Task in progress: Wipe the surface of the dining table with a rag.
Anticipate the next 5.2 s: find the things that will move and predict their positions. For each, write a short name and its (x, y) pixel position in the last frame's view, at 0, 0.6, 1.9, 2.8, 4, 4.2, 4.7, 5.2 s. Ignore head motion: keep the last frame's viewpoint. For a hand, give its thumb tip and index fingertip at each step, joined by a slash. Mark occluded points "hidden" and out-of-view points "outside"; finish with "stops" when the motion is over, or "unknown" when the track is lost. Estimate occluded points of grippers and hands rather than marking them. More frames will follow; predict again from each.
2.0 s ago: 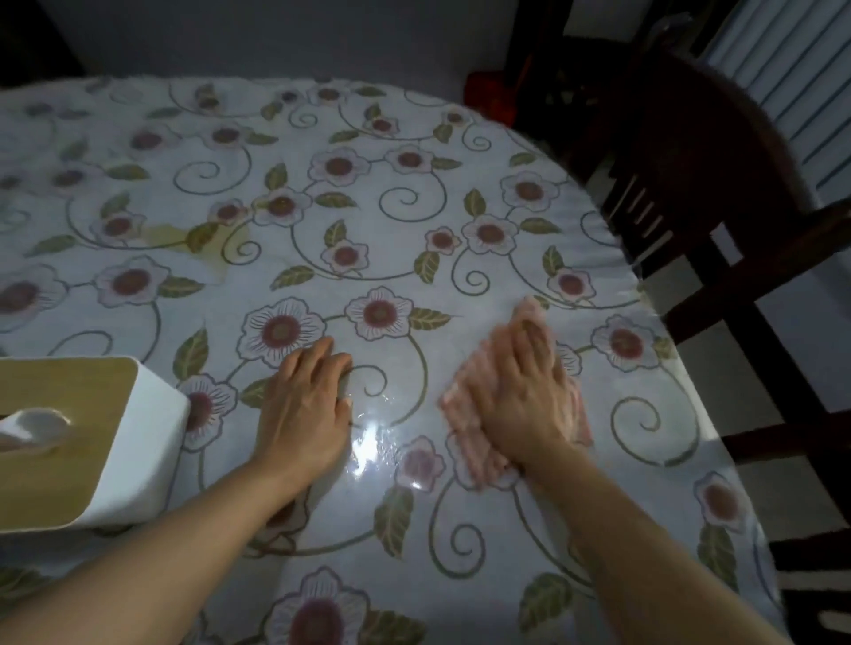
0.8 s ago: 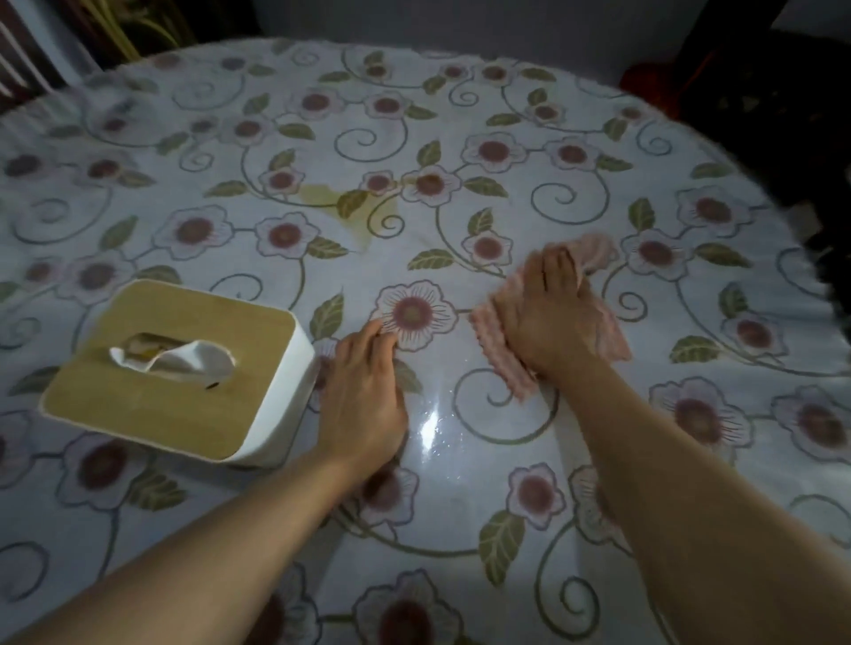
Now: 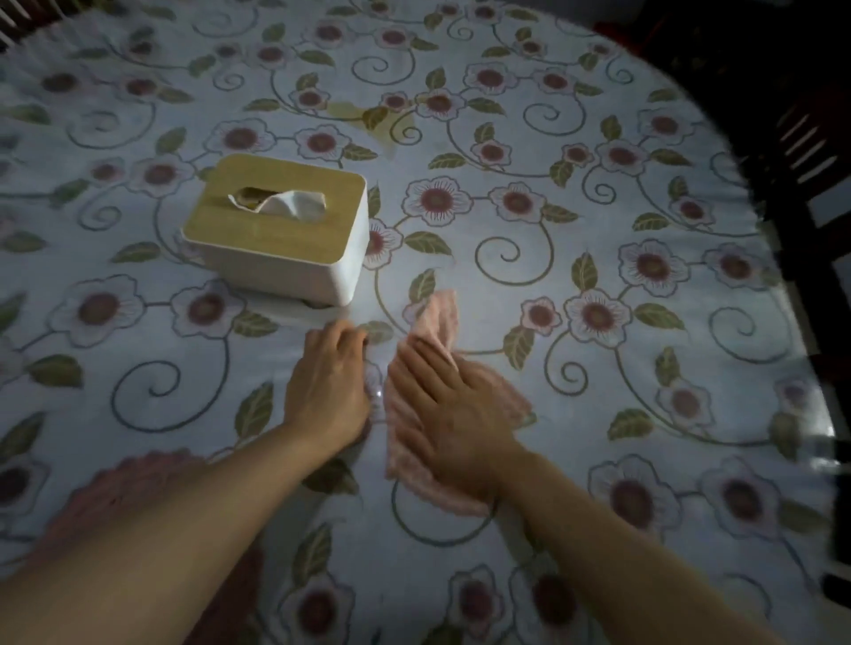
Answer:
pink rag: (445, 410) (358, 562) (52, 384) outside outside outside outside (50, 133)
left hand: (358, 368)/(364, 333) (262, 459)/(289, 403) outside outside outside outside (13, 109)/(33, 111) (83, 88)/(104, 86)
right hand: (402, 417)/(400, 361) (303, 573)/(313, 487) outside/(56, 308) outside outside outside/(32, 253) outside/(22, 149) (40, 101)/(97, 108)

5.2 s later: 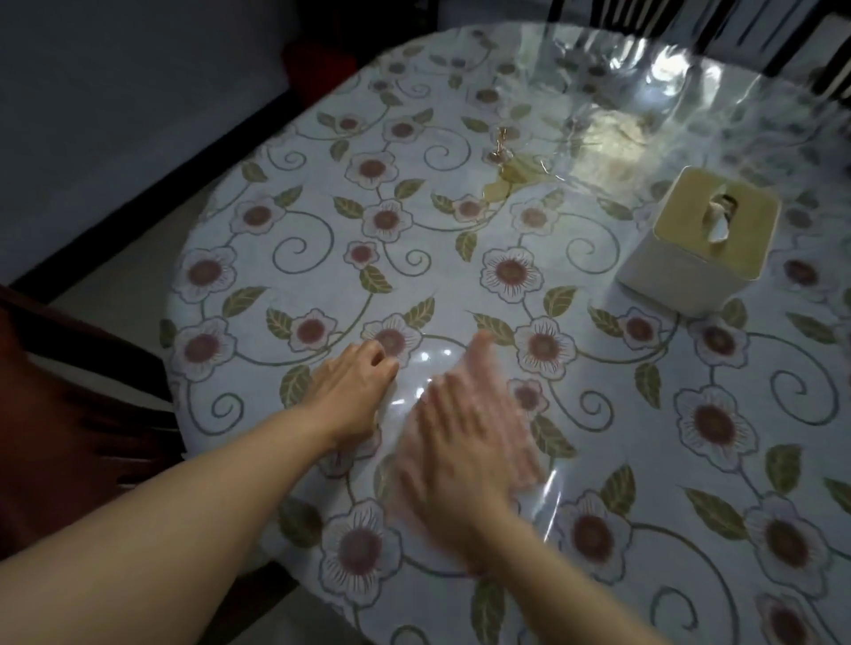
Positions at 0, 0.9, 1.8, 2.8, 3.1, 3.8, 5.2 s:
pink rag: (465, 439) (337, 394) (525, 318) (306, 255) (451, 236) (376, 193) (417, 180)
left hand: (376, 402)/(390, 374) (288, 301)/(313, 275) (321, 253)/(339, 236) (292, 199)/(312, 198) (368, 157)/(379, 158) (383, 151)/(406, 150) (447, 122)/(466, 127)
right hand: (403, 445)/(438, 383) (293, 406)/(314, 359) (485, 278)/(549, 279) (264, 248)/(306, 225) (442, 208)/(485, 204) (359, 172)/(393, 178) (411, 161)/(435, 179)

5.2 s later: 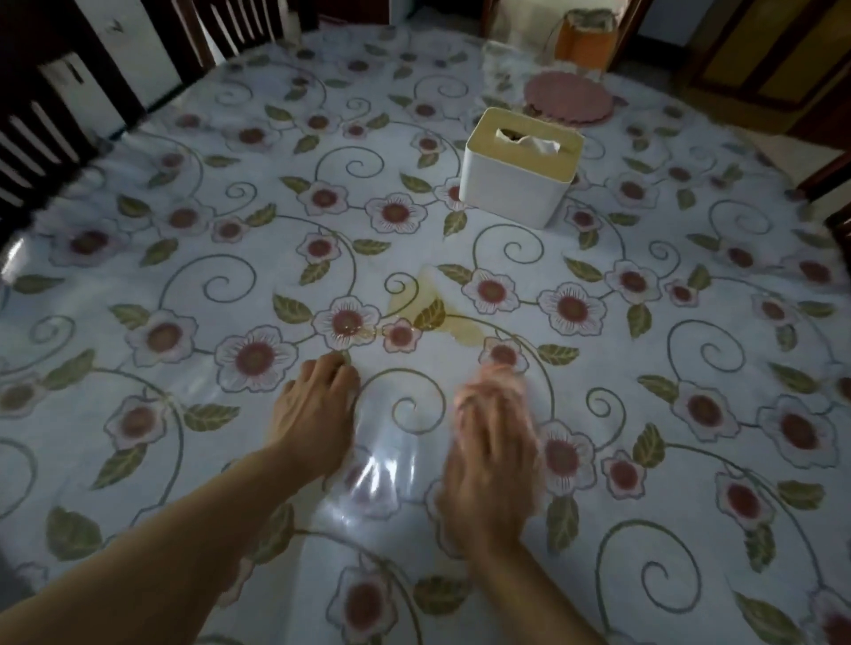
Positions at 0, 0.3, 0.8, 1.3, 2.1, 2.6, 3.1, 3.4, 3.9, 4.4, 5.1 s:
pink rag: (492, 426) (506, 326) (397, 283) (374, 298) (342, 427) (381, 577) (399, 610) (508, 556) (428, 335) (314, 216) (181, 209)
left hand: (349, 406)/(355, 376) (347, 351)/(354, 314) (318, 324)/(320, 299) (268, 350)/(280, 307) (158, 413)/(180, 372) (231, 543)/(253, 475) (292, 575)/(319, 517) (299, 488)/(327, 437) (302, 310)/(319, 283) (234, 221)/(244, 210) (106, 232)/(127, 210)
right hand: (461, 441)/(467, 405) (470, 298)/(478, 299) (350, 319)/(355, 281) (338, 327)/(331, 288) (320, 443)/(316, 382) (334, 620)/(352, 551) outside/(354, 594) (474, 522)/(511, 474) (402, 327)/(408, 303) (281, 221)/(285, 196) (175, 238)/(149, 206)

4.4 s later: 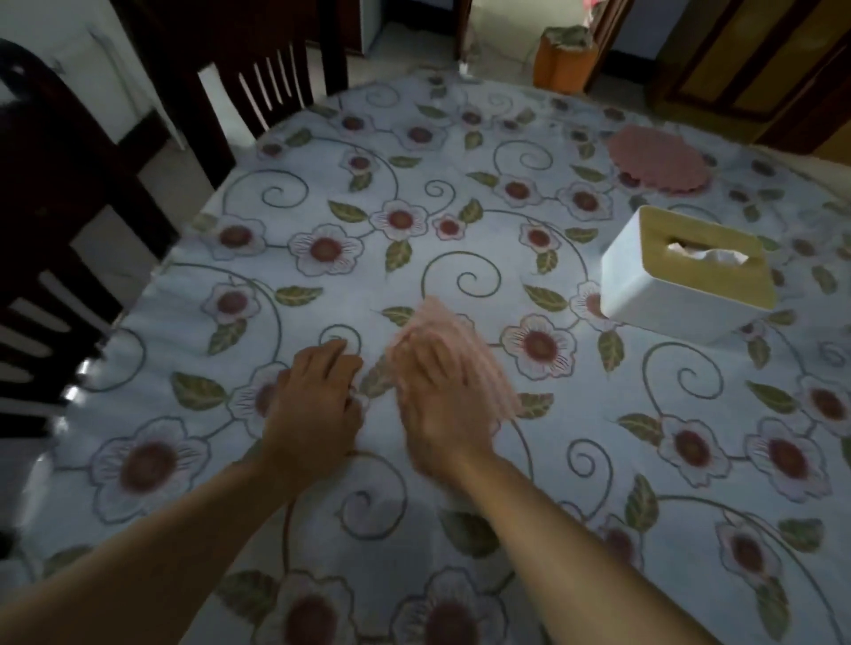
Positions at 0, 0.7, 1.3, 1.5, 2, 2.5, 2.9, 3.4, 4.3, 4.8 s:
pink rag: (449, 370) (294, 380) (433, 590) outside outside outside outside (215, 399) (251, 104) (397, 30)
left hand: (356, 401)/(352, 370) (173, 450)/(193, 400) outside/(245, 602) outside outside outside outside outside outside outside
right hand: (407, 383)/(401, 342) (266, 430)/(225, 390) outside/(384, 612) outside outside outside outside (98, 381)/(115, 349) (188, 15)/outside outside

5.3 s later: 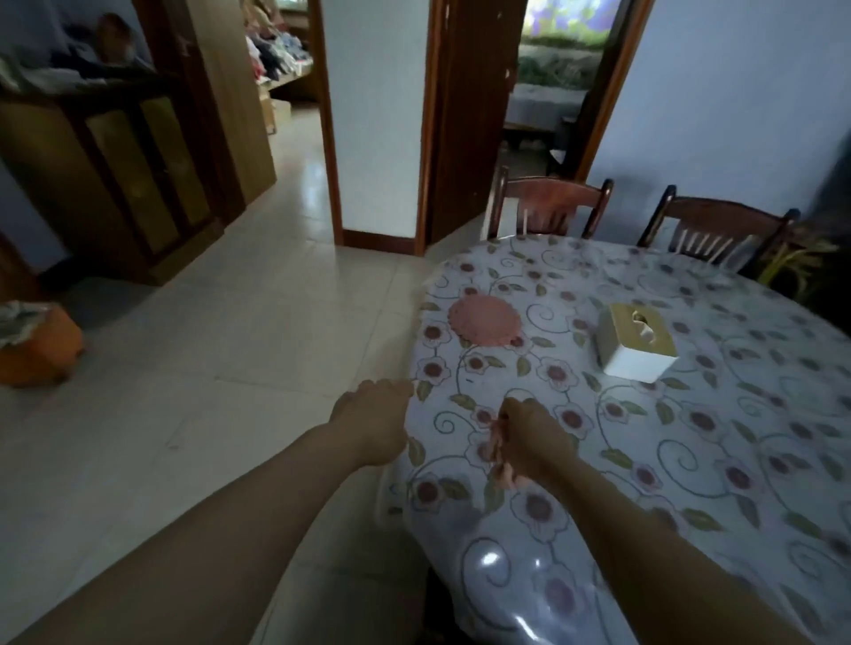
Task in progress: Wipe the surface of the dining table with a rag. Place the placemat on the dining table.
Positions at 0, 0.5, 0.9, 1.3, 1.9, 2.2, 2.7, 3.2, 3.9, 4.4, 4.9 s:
pink rag: (501, 450) (490, 390) (478, 401) stops
round pink lace placemat: (484, 319) (484, 319) (484, 319) (484, 319) (478, 324) (483, 312) (513, 250) (518, 221) (545, 261) (559, 292) (548, 301)
round pink lace placemat: hidden hidden hidden hidden hidden hidden hidden hidden (505, 220) (528, 224) (539, 206)
left hand: (403, 422)/(412, 389) (442, 349)/(455, 338) (456, 320)/(474, 313) (475, 299)/(487, 297) (478, 305)/(488, 294) (477, 295)/(486, 283) (499, 223)/(505, 228) (501, 195)/(511, 197) (499, 207)/(513, 210) (525, 210)/(532, 212) (531, 196)/(541, 193)
right hand: (504, 428)/(503, 426) (498, 362)/(500, 359) (479, 349)/(519, 337) (486, 321)/(516, 325) (486, 324)/(504, 339) (499, 304)/(509, 300) (529, 238)/(539, 231) (534, 200)/(546, 197) (549, 240)/(559, 235) (561, 267)/(575, 274) (551, 200)/(558, 226)

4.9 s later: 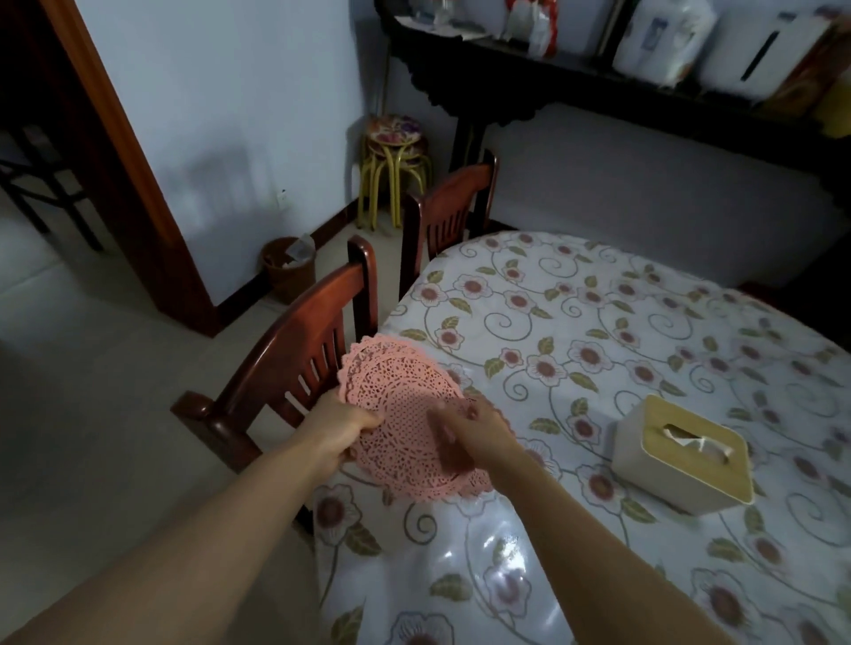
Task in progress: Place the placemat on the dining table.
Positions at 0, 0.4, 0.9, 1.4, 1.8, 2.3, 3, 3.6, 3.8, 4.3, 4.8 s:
round pink lace placemat: (410, 419) (451, 394) (507, 332) (536, 312) (549, 277) (532, 290) stops
round pink lace placemat: hidden hidden hidden (494, 294) (475, 277) (496, 282) (639, 411) outside outside outside outside
round pink lace placemat: hidden hidden hidden hidden hidden hidden (566, 353) (850, 623) outside outside outside
left hand: (381, 422)/(389, 397) (424, 397)/(419, 368) (492, 330)/(489, 312) (498, 293)/(486, 288) (463, 271)/(458, 266) (482, 278)/(477, 267) (593, 366)/(556, 364) (848, 624)/(812, 587) outside outside outside
right hand: (429, 398)/(453, 408) (490, 386)/(518, 377) (550, 320)/(559, 314) (572, 313)/(575, 304) (573, 290)/(576, 278) (534, 286)/(558, 289) (672, 422)/(693, 409) outside outside outside outside

